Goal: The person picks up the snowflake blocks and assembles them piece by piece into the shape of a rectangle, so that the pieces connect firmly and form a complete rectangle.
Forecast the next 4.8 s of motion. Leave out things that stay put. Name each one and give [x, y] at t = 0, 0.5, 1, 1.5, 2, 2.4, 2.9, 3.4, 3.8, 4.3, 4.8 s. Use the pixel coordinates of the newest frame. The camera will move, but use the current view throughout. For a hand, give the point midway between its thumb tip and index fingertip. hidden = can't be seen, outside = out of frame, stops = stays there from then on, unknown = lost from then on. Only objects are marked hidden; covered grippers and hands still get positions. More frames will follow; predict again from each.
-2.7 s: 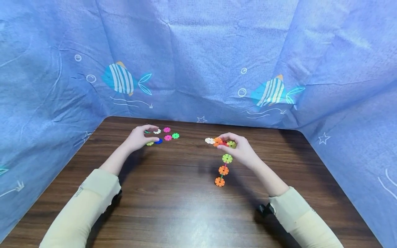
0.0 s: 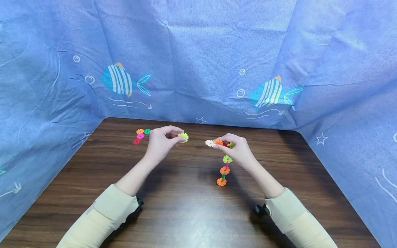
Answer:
multicolored snowflake block assembly: [228, 158] [227, 159] [226, 159] [225, 161] [225, 162] [227, 162] [229, 164] [217, 166] [213, 169] [215, 176] [213, 176]
lime snowflake block: [184, 137] [197, 142] [200, 144] [201, 145] [200, 145] [203, 145] [208, 145] [217, 142] [225, 144] [225, 149] [225, 151]
left hand: [184, 135] [196, 140] [201, 143] [202, 144] [200, 143] [186, 135] [163, 131] [157, 137] [159, 141] stops
right hand: [214, 146] [213, 146] [212, 148] [211, 150] [211, 150] [215, 148] [220, 147] [224, 152] [227, 157] stops

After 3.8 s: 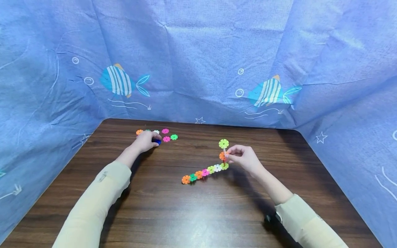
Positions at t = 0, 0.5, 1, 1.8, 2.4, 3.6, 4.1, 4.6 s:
blue snowflake block: [158, 143] [156, 143] [153, 143] [168, 141] [186, 150] [203, 149] [209, 148] [211, 148]
left hand: [159, 142] [158, 143] [156, 143] [171, 141] [190, 149] [204, 146] [209, 145] [212, 146]

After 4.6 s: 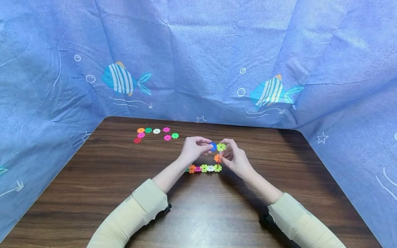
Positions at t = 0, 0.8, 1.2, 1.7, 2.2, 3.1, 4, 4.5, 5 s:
left hand: [213, 145] [214, 146] [214, 147] [213, 148] [209, 147] [178, 131] [168, 140] stops

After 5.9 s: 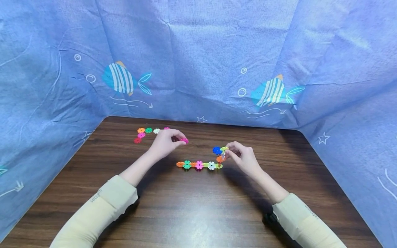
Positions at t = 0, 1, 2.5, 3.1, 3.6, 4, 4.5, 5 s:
pink snowflake block: [185, 141] [208, 150] [211, 149] stops
left hand: [186, 142] [208, 151] [212, 150] [211, 151] [202, 144] [190, 137] [179, 137] [175, 139]

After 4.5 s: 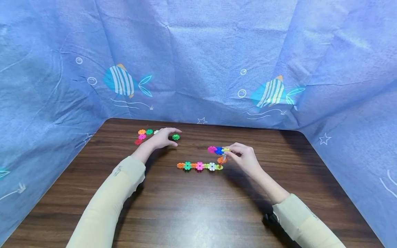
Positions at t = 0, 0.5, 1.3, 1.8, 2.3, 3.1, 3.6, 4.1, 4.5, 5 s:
light green snowflake block: [176, 137] [176, 139] [173, 145] [174, 140] [184, 139] [195, 147] [200, 150] stops
left hand: [179, 138] [175, 140] [175, 147] [176, 140] [186, 137] [196, 144] [201, 147] stops
right hand: [225, 152] [225, 152] [225, 153] [224, 153] [223, 152] [223, 153] [223, 153] [222, 153] [220, 153] [215, 152]

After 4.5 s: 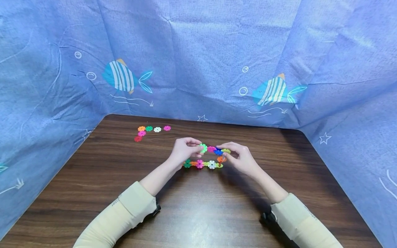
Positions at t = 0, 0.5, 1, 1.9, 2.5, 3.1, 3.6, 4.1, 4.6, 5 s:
lime snowflake block: [226, 151] [226, 151] [225, 152] [227, 153] [230, 152] [233, 151] [236, 151] stops
blue snowflake block: [218, 152] [218, 152] [221, 149] [222, 150] [223, 151] [225, 153] [227, 152] stops
pink snowflake block: [212, 149] [212, 150] [211, 150] [212, 151] [216, 152] [219, 152] [221, 151] stops
light green snowflake block: [203, 148] [204, 149] [204, 150] [206, 151] [208, 152] [211, 153] stops
red snowflake block: [138, 139] [138, 139] [138, 139] [138, 139] [138, 139] [138, 139] [138, 139] [138, 139] [140, 143] [143, 147]
left hand: [203, 146] [204, 146] [204, 148] [206, 148] [198, 147] [170, 137] [146, 136] [138, 139] [141, 143] [143, 147]

